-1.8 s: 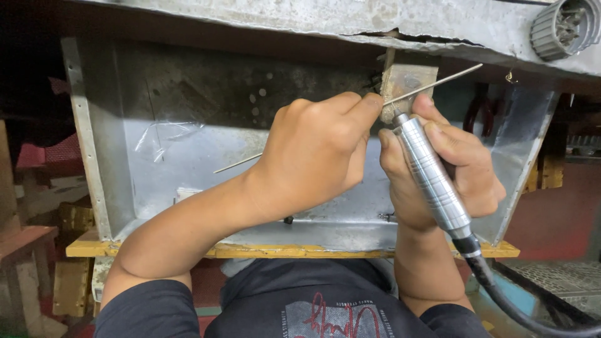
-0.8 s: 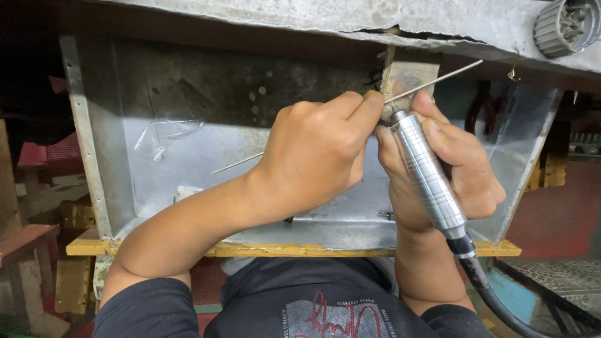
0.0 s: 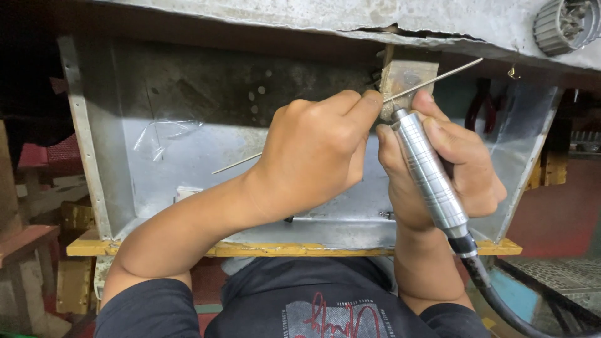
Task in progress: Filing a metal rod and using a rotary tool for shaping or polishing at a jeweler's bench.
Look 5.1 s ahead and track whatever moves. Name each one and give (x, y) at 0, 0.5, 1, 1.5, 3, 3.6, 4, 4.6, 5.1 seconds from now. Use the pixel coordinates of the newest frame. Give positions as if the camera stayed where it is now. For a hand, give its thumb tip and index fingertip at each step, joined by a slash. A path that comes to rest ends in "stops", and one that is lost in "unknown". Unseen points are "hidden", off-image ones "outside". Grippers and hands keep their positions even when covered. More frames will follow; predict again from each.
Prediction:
left hand: (354, 127)/(368, 109) (356, 127)/(373, 100) (356, 126)/(366, 115) (356, 132)/(372, 105) (357, 123)/(356, 130) (355, 131)/(374, 105) (356, 132)/(364, 120) (354, 132)/(373, 107) (355, 128)/(365, 120)

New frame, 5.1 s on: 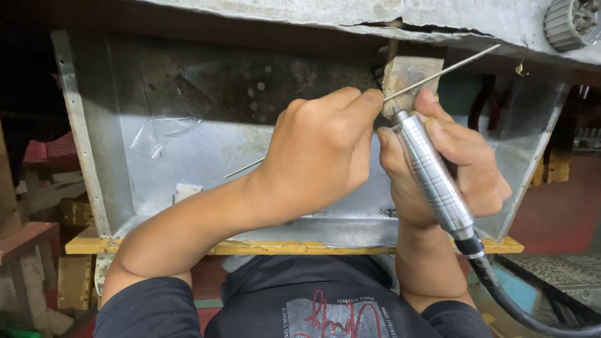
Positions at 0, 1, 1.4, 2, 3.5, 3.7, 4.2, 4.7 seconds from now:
thin flat metal rod: (396, 94) (396, 94) (396, 94) (396, 94) (371, 82) (377, 86) (385, 86) (378, 75)
silver rotary tool handpiece: (434, 173) (431, 172) (432, 172) (431, 172) (504, 168) (529, 177) (549, 173) outside
left hand: (356, 125)/(366, 118) (354, 127)/(365, 118) (357, 126)/(365, 119) (357, 128)/(373, 104) (352, 101)/(351, 117) (359, 103)/(353, 124) (361, 100)/(356, 120) (354, 92)/(345, 114)
right hand: (387, 120)/(433, 134) (383, 122)/(432, 134) (383, 127)/(432, 133) (381, 123)/(432, 131) (497, 130)/(485, 132) (539, 145)/(520, 139) (551, 136)/(531, 136) outside

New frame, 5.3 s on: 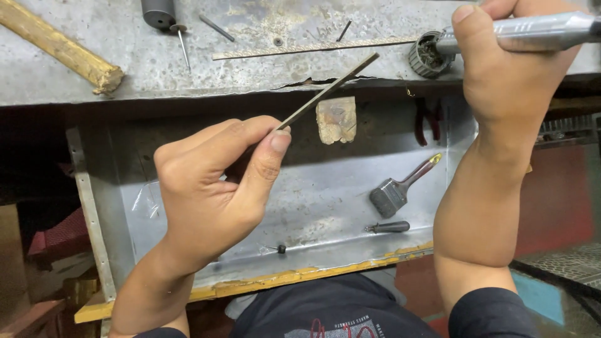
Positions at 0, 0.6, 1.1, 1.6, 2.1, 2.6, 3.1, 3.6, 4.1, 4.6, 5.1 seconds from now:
thin flat metal rod: (292, 118) (324, 129) (321, 126) (325, 126) stops
silver rotary tool handpiece: (518, 35) (465, 170) (359, 180) (361, 176) stops
left hand: (280, 130)/(284, 139) (309, 142)/(306, 153) (307, 141)/(298, 159) (308, 146)/(302, 155) (307, 153)/(306, 154) (306, 154)/(308, 150) (308, 153)/(308, 151) (307, 154)/(311, 144) (307, 154)/(307, 151) (305, 154)/(311, 145) (306, 154)/(311, 145)
right hand: (468, 9)/(483, 28) (415, 157)/(461, 129) (322, 162)/(351, 148) (326, 157)/(354, 146) (329, 146)/(353, 148) stops

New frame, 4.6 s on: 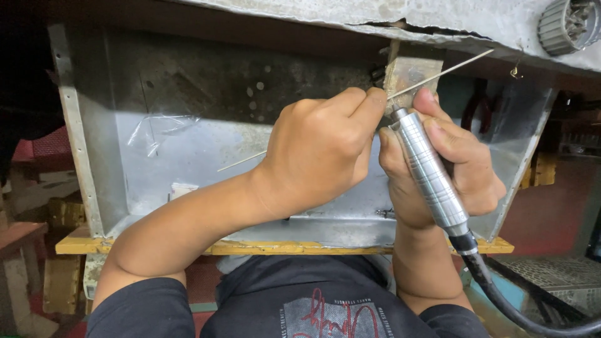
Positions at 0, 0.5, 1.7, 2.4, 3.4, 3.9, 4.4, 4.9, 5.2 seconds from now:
left hand: (355, 125)/(368, 115) (357, 125)/(368, 115) (357, 126)/(374, 103) (361, 127)/(365, 119) (358, 124)/(363, 122) (360, 125)/(366, 117) (359, 124)/(369, 111) (359, 118)/(350, 131) (362, 126)/(365, 122)

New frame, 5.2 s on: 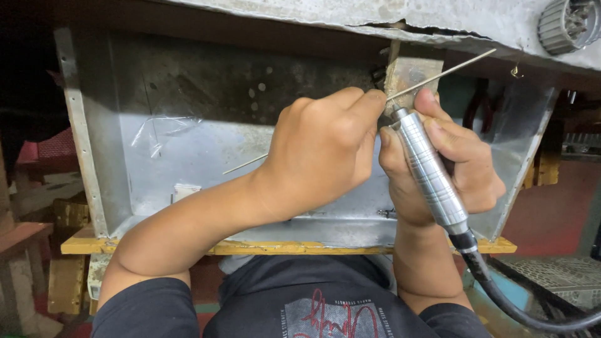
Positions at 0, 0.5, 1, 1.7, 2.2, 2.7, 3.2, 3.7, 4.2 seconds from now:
left hand: (363, 125)/(365, 121) (366, 118)/(367, 123) (370, 110)/(351, 131) (363, 123)/(360, 125) (360, 126)/(369, 115) (358, 120)/(362, 125) (359, 125)/(363, 123) (360, 125)/(363, 123) (360, 125)/(368, 118)
right hand: (395, 121)/(431, 134) (392, 134)/(437, 137) (391, 134)/(437, 133) (391, 129)/(432, 132) (389, 121)/(434, 135) (389, 133)/(433, 134) (396, 117)/(434, 133) (393, 123)/(434, 133) (396, 118)/(433, 133)

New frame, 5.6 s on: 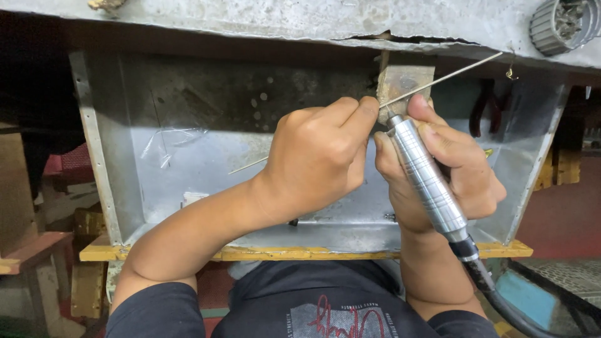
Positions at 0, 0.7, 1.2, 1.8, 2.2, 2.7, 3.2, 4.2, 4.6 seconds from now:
thin flat metal rod: (394, 100) (393, 102) (394, 100) (393, 101) (394, 101) (383, 98) (375, 98) (391, 148) (391, 146)
silver rotary tool handpiece: (428, 177) (427, 178) (426, 177) (425, 177) (425, 177) (485, 195) (474, 145) (491, 169) (492, 171)
left hand: (350, 133)/(368, 112) (348, 131)/(358, 129) (352, 132)/(369, 113) (350, 134)/(356, 132) (353, 132)/(370, 111) (357, 115)/(330, 145) (354, 110)/(357, 114) (364, 160)/(371, 163) (366, 157)/(377, 154)
right hand: (381, 125)/(426, 137) (381, 131)/(424, 138) (380, 124)/(422, 137) (383, 126)/(422, 139) (381, 122)/(423, 137) (460, 154)/(479, 158) (449, 91)/(457, 137) (500, 145)/(484, 135) (491, 149)/(488, 139)

